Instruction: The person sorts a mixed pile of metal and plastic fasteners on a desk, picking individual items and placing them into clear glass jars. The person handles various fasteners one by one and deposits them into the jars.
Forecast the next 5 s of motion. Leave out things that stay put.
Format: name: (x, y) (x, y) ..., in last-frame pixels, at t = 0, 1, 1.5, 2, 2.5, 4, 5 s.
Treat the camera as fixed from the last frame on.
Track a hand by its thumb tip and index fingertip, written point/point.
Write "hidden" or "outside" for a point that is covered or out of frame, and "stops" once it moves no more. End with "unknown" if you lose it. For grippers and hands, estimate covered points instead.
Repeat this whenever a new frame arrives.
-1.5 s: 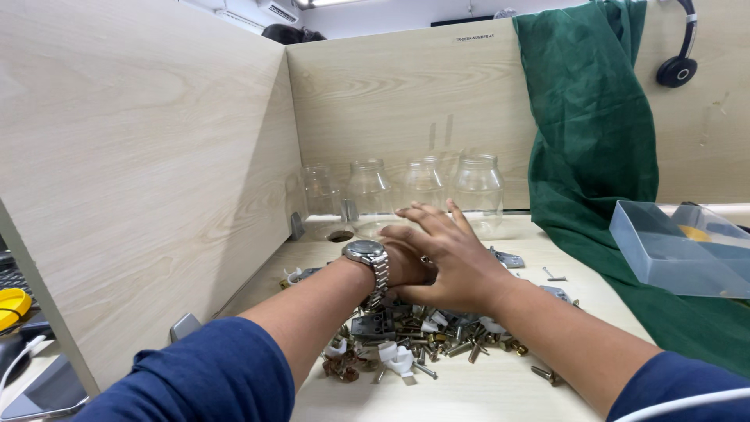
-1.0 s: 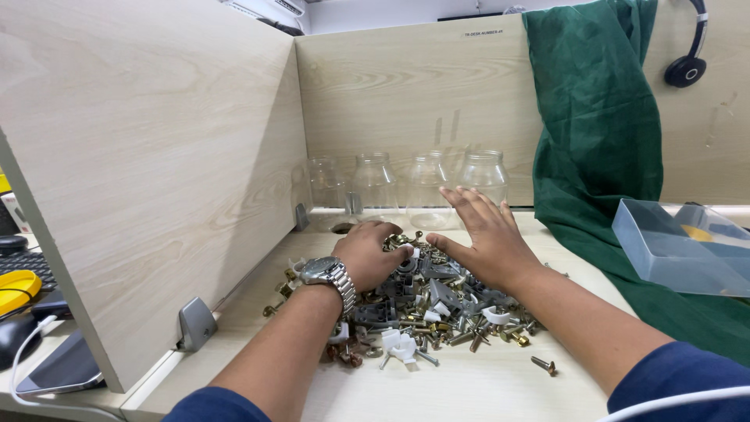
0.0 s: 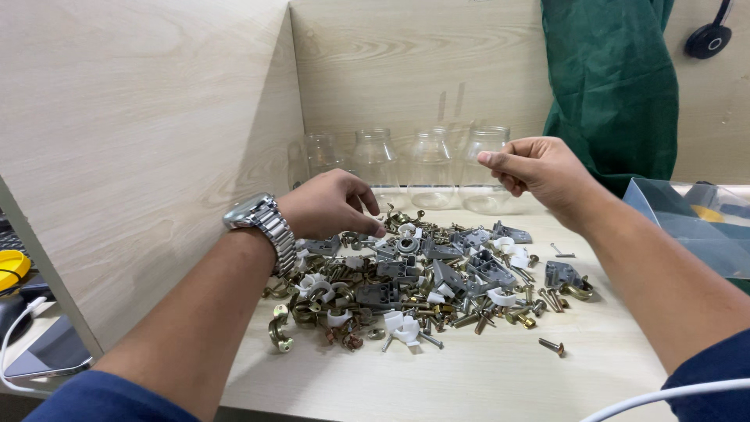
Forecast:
clear glass jar: (487, 170) (487, 170) (487, 170) (487, 170) (487, 170) (413, 172) (415, 184)
brass pipe clamp: (280, 328) (290, 330) (393, 252) (435, 226) (439, 208) (401, 207) (420, 189)
round-headed bolt: (552, 347) (545, 337) (529, 326) (529, 326) (529, 326) hidden hidden
left hand: (383, 234)/(371, 221) (296, 313)/(322, 290) (380, 236)/(404, 210) (427, 218)/(423, 199) (418, 215)/(412, 192) (418, 213)/(373, 152) (420, 226)/(388, 153)
right hand: (481, 162)/(499, 182) (545, 342)/(532, 320) (433, 232)/(445, 224) (440, 228)/(440, 219) (442, 218)/(447, 205) (404, 215)/(409, 197) (424, 194)/(437, 176)

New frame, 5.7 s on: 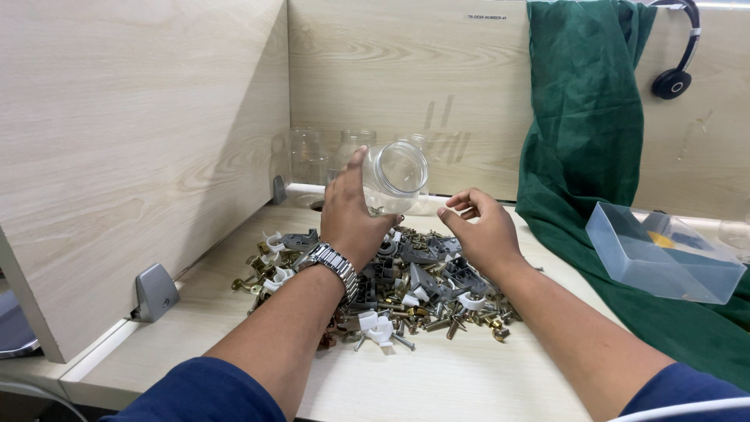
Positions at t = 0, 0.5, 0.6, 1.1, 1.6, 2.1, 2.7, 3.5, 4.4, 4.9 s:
clear glass jar: (394, 177) (395, 178) (397, 179) (395, 179) (397, 180) (402, 185) (409, 191) (422, 193) (450, 198) (448, 200)
brass pipe clamp: (548, 302) (548, 302) (548, 302) (549, 305) (540, 258) (504, 228) (436, 173) hidden hidden hidden
left hand: (400, 220)/(362, 146) (401, 220)/(364, 148) (401, 221)/(364, 148) (400, 221)/(364, 150) (403, 223)/(367, 151) (404, 228)/(375, 154) (411, 233)/(386, 156) (428, 239)/(398, 159) (404, 291)/(403, 273) (404, 269)/(402, 260)
right hand: (441, 211)/(452, 208) (479, 247)/(495, 250) (490, 258)/(509, 259) (540, 305)/(544, 274) (527, 248)/(532, 248) (487, 191)/(483, 189) (431, 188)/(430, 180) (419, 240)/(451, 157) (435, 239)/(470, 169) (434, 240)/(467, 170)

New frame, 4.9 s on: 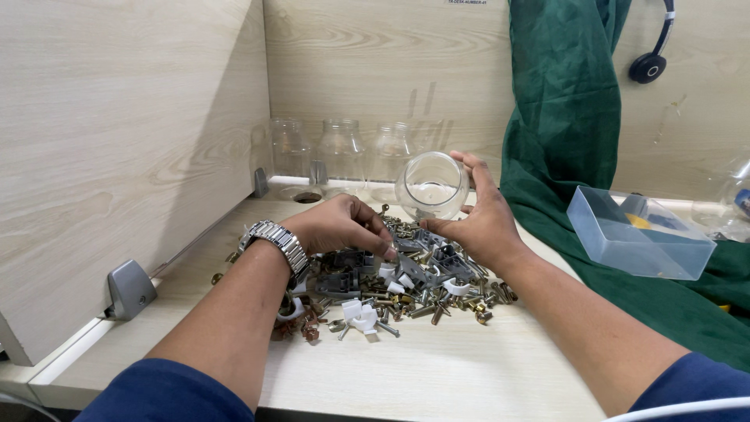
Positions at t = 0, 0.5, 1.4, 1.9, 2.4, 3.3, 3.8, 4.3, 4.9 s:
brass pipe clamp: (393, 257) (378, 176) (398, 185) (415, 212) hidden hidden hidden hidden hidden
left hand: (389, 257)/(386, 248) (378, 182)/(369, 177) (389, 190)/(384, 189) (395, 201)/(375, 192) (397, 197)/(381, 199) (323, 183)/(315, 190) (319, 215)/(312, 211) (320, 233)/(308, 224) (347, 164)/(340, 154)
right hand: (418, 227)/(449, 155) (413, 230)/(443, 157) (407, 235)/(436, 158) (404, 236)/(435, 158) (407, 234)/(439, 155) (416, 220)/(454, 147) stops

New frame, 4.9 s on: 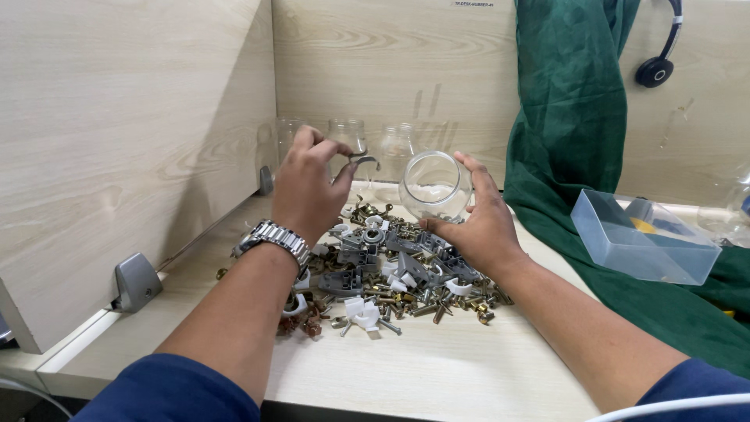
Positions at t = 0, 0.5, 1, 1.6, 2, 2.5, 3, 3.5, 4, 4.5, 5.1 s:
curved metal pipe clamp: (366, 161) (419, 162) (433, 187) (433, 195) (439, 192) (441, 195) (440, 195) (437, 196) (436, 196) stops
brass pipe clamp: hidden hidden hidden hidden hidden hidden hidden (365, 194) (391, 172) (399, 171) (416, 177)
left hand: (353, 166)/(346, 156) (401, 170)/(398, 154) (414, 184)/(409, 165) (402, 180)/(396, 173) (349, 178)/(351, 175) (355, 218)/(356, 209) (353, 209)/(357, 213) (352, 188)/(355, 196) (375, 164)/(374, 173) (385, 158)/(373, 169) (409, 165)/(399, 171)

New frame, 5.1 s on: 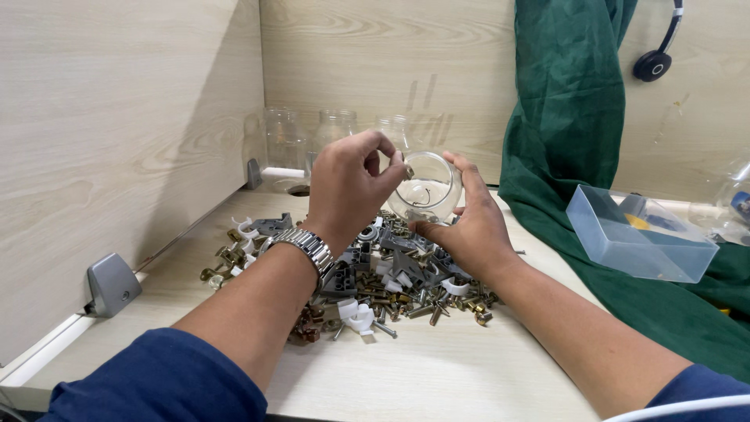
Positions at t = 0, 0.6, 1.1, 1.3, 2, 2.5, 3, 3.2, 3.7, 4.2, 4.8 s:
clear glass jar: (424, 188) (421, 163) (365, 94) (350, 103) (338, 113) (348, 131) (354, 132) (353, 135) (349, 126) (376, 137) (370, 154)
brass pipe clamp: (407, 171) (398, 188) hidden hidden hidden hidden hidden hidden hidden hidden hidden
small metal clamp: hidden hidden hidden hidden (401, 157) (410, 125) hidden hidden hidden hidden hidden
left hand: (400, 159)/(389, 165) (413, 225)/(387, 119) (371, 156)/(331, 91) (358, 164)/(320, 104) (347, 175)/(319, 110) (348, 186)/(326, 120) (353, 181)/(323, 122) (349, 185)/(322, 122) (359, 181)/(316, 118) (386, 180)/(349, 153) (356, 191)/(332, 171)
right hand: (406, 227)/(445, 153) (408, 199)/(450, 140) (400, 121)/(419, 104) (383, 173)/(385, 152) (404, 157)/(411, 149) (400, 125)/(413, 122) (332, 171)/(352, 165) (281, 237)/(306, 220) (271, 249)/(294, 232) (302, 253)/(326, 232) (319, 226)/(312, 198)

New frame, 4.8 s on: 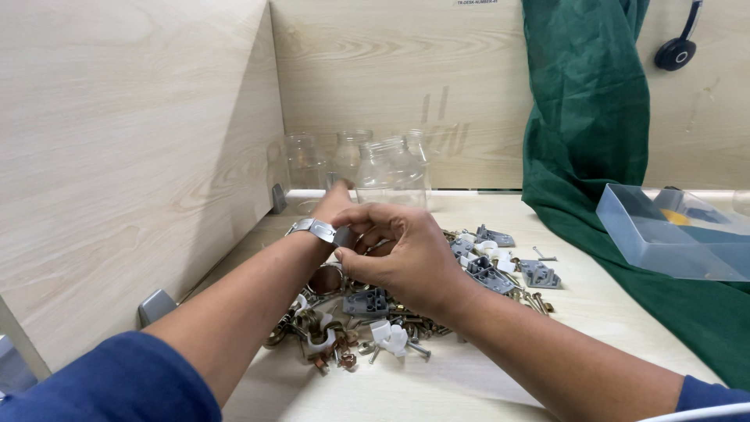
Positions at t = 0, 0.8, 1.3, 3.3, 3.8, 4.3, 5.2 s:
left hand: (376, 208)/(352, 189) (333, 195)/(357, 185) (372, 217)/(392, 236) unknown
right hand: (338, 254)/(330, 227) (377, 219)/(368, 191) (369, 245)/(361, 199) (440, 182)/(453, 165) (446, 182)/(465, 157) (472, 161)/(502, 141) (501, 222)/(498, 209)

